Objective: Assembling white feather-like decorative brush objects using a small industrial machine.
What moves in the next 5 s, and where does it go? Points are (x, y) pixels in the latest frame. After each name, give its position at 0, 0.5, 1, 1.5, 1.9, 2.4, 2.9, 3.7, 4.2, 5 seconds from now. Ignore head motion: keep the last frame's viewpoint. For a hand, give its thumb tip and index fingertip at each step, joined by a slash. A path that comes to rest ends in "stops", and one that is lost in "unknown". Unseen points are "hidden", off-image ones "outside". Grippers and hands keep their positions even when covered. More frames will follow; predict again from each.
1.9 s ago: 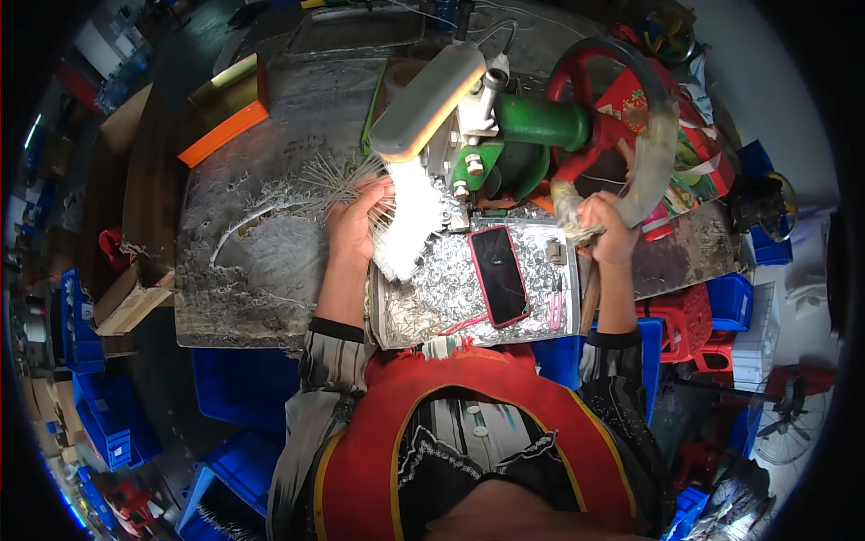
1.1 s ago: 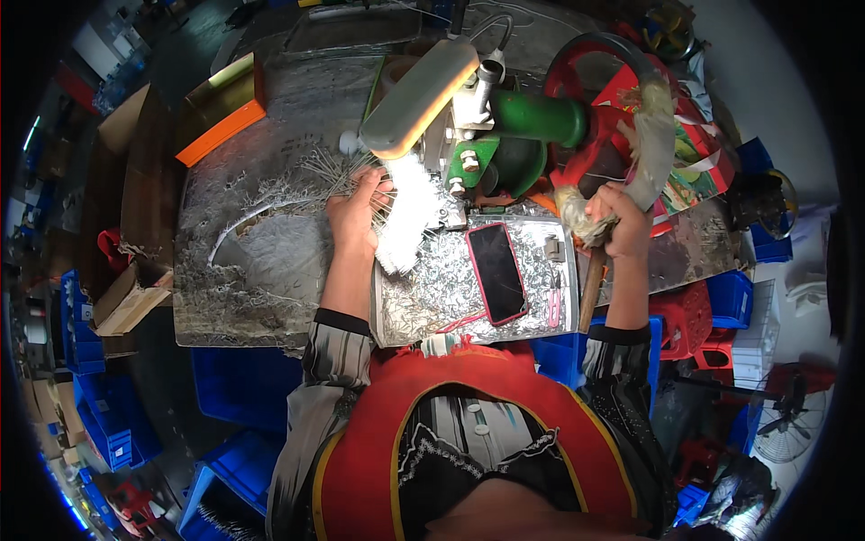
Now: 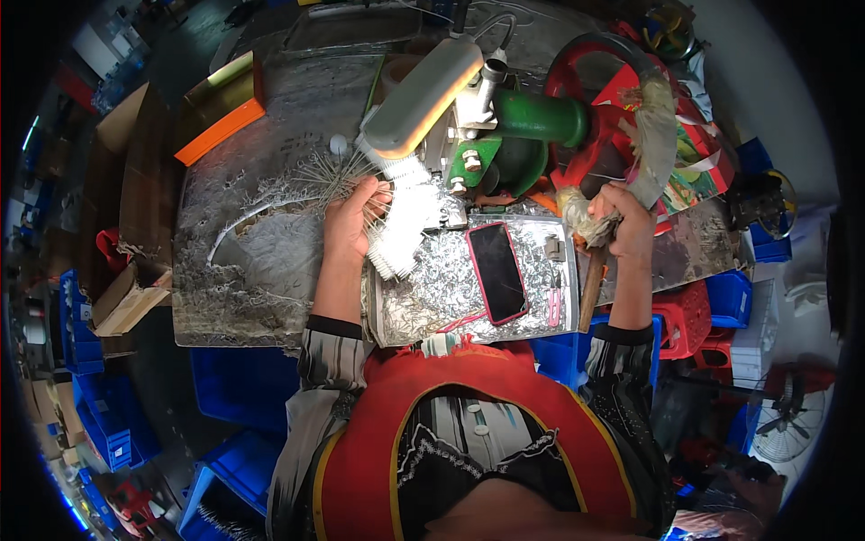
bunch of white wire-stemmed brushes: (397, 207) (397, 207) (396, 203) (396, 200) (398, 199) (398, 196) (400, 193) (395, 205) (382, 197) (401, 200)
red handwheel with cloth-wrapped rim: (612, 134) (609, 133) (610, 132) (612, 131) (609, 131) (611, 133) (612, 131) (611, 145) (577, 141) (613, 137)
left hand: (372, 180)/(373, 179) (370, 179)/(372, 177) (370, 174)/(368, 169) (363, 175)/(366, 171) (371, 176)/(371, 173) (362, 171)/(362, 169) (363, 170)/(362, 166) (347, 178)/(357, 173) (356, 180)/(366, 183) (367, 190)/(368, 185)
right hand: (611, 183)/(613, 204) (585, 197)/(580, 204) (623, 167)/(621, 185) (618, 177)/(613, 187) (619, 172)/(624, 194) (605, 191)/(602, 206) (585, 195)/(581, 204) (560, 199)/(561, 196) (559, 187)/(558, 193) (603, 190)/(605, 189)

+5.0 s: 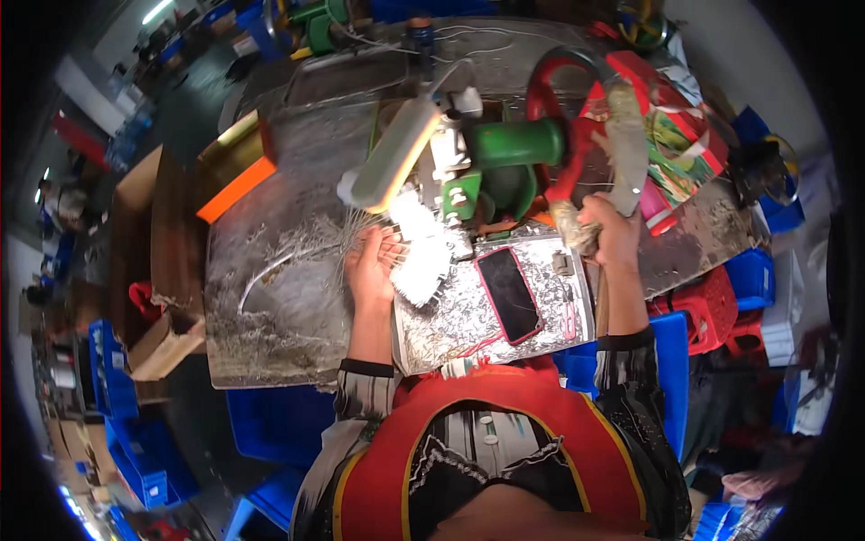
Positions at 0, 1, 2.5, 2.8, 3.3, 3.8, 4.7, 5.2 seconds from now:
bunch of white wire-stemmed brushes: (408, 238) (389, 229) (404, 230) (410, 230) (405, 227) (407, 221) (397, 224) (394, 223)
red handwheel with cloth-wrapped rim: (588, 146) (557, 141) (584, 141) stops
right hand: (591, 198)/(593, 197) (549, 202)/(550, 208) (725, 471)/(748, 454) (737, 453)/(752, 434) unknown

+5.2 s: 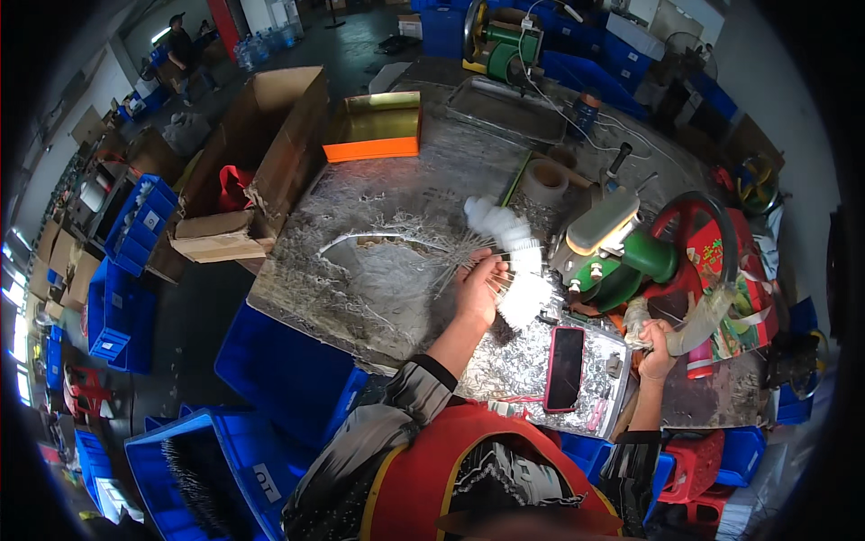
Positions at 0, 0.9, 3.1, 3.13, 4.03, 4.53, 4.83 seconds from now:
left hand: (494, 259)/(490, 252) (489, 251)/(485, 241) (494, 263)/(493, 253) (494, 263)/(494, 253) (476, 249)/(472, 242) (498, 259)/(488, 245) (495, 258)/(482, 244)
right hand: (655, 327)/(651, 331) (675, 319)/(672, 336) (678, 316)/(672, 329) (679, 316)/(672, 330) (670, 318)/(665, 326) (667, 321)/(669, 318) (669, 320)/(671, 318)

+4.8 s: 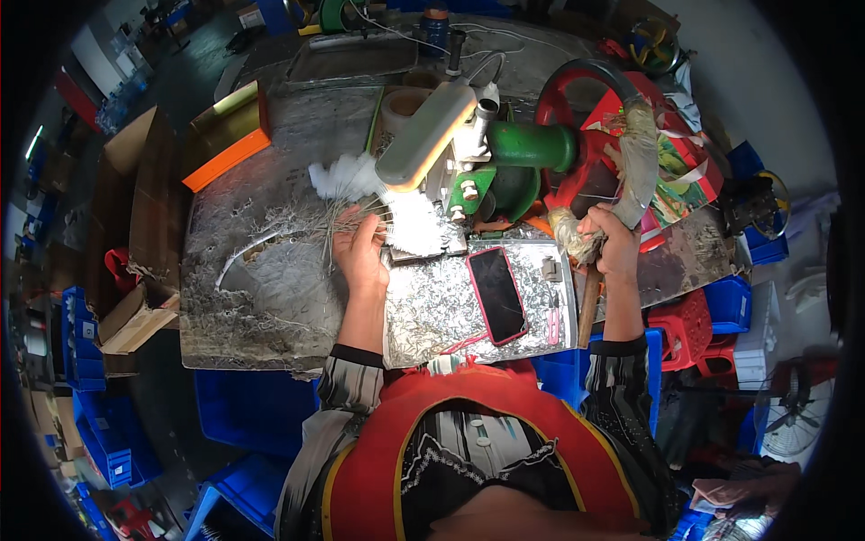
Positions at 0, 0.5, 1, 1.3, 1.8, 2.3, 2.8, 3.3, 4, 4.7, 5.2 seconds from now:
bunch of white wire-stemmed brushes: (383, 207) (382, 208) (382, 207) (376, 202) (376, 201) (375, 196) (375, 197) (372, 197) (371, 193) (367, 188) (365, 182)
left hand: (375, 216)/(358, 208) (372, 213)/(357, 205) (375, 208)/(359, 200) (376, 205)/(357, 197) (368, 211)/(351, 201) (376, 202)/(357, 192) (375, 210)/(355, 199) (374, 205)/(355, 197) (378, 199)/(357, 193) (372, 194)/(358, 192) (384, 190)/(373, 186)
right hand: (595, 209)/(596, 206) (612, 185)/(612, 195) (603, 200)/(604, 219) (606, 194)/(606, 201) (606, 199)/(602, 214) (580, 219)/(578, 224) (602, 203)/(599, 217) (610, 196)/(607, 206) (612, 190)/(614, 213) (604, 198)/(602, 210) (580, 218)/(575, 224)

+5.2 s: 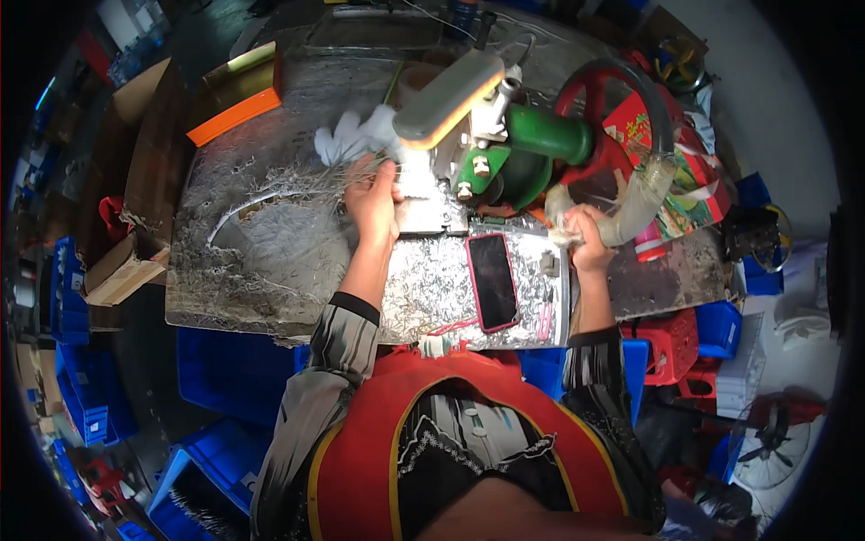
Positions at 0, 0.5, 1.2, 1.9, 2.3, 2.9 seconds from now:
bunch of white wire-stemmed brushes: (370, 151) (366, 154) (337, 173) (321, 169) (247, 201) (396, 303)
left hand: (389, 162)/(378, 157) (387, 160)/(379, 156) (357, 203)/(357, 201) (311, 212)/(289, 185) (278, 250)/(273, 231) (352, 340)/(351, 317)
right hand: (584, 215)/(578, 220) (616, 195)/(613, 198) (580, 213)/(575, 221) (565, 230)/(575, 218) (525, 268)/(524, 264) (478, 287)/(475, 258)

